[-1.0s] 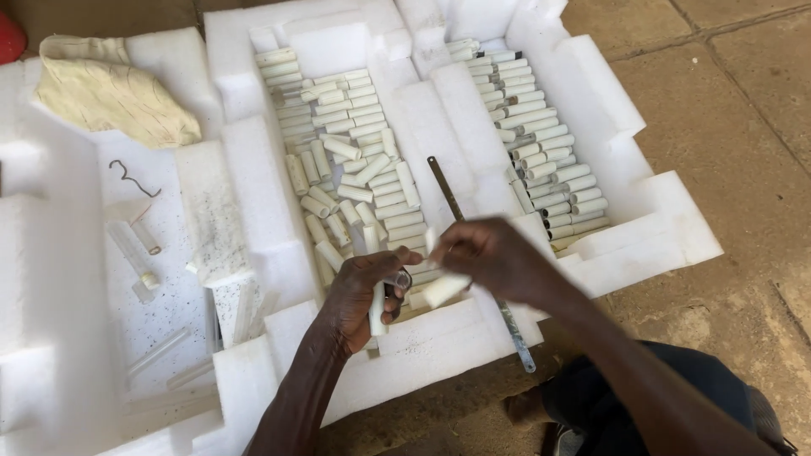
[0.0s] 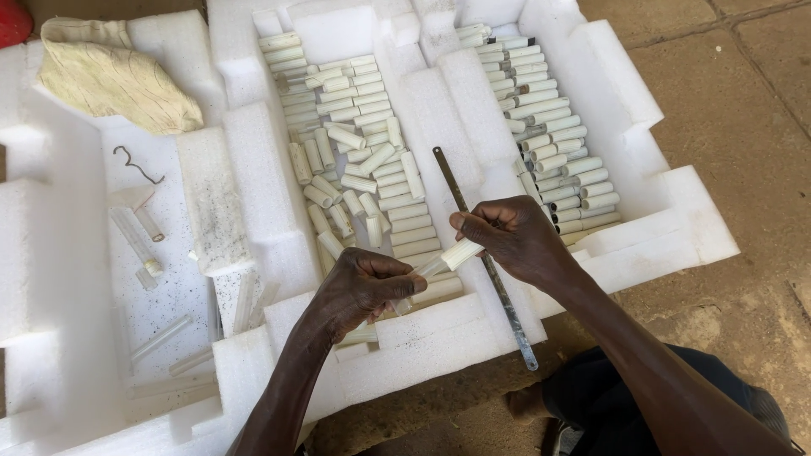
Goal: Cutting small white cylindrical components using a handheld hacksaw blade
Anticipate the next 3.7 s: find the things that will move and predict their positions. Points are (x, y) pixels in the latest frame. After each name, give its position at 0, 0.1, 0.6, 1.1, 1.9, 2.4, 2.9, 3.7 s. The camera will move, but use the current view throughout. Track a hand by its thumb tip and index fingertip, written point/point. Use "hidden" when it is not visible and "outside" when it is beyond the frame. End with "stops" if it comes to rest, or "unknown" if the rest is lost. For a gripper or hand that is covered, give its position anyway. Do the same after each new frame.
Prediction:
short white cylindrical sleeve: (460, 253) (460, 253) (449, 252) (428, 260) (550, 173) (567, 203) hidden hidden
clear tube: (430, 270) (429, 271) (422, 270) (406, 271) hidden hidden hidden (480, 238)
white tube with clear end: (400, 305) (402, 307) (400, 306) (402, 301) hidden hidden hidden (369, 317)
left hand: (423, 284)/(422, 277) (422, 285)/(422, 279) (421, 287)/(420, 280) (424, 275)/(423, 273) (428, 275)/(421, 281) (432, 269)/(421, 279) (400, 252)/(394, 276) (398, 247)/(407, 241)
right hand: (459, 216)/(463, 244) (458, 215)/(463, 242) (458, 211)/(462, 245) (434, 226)/(432, 254) (546, 171)/(540, 168) (569, 191)/(574, 186) (558, 194)/(571, 191) (471, 213)/(459, 219)

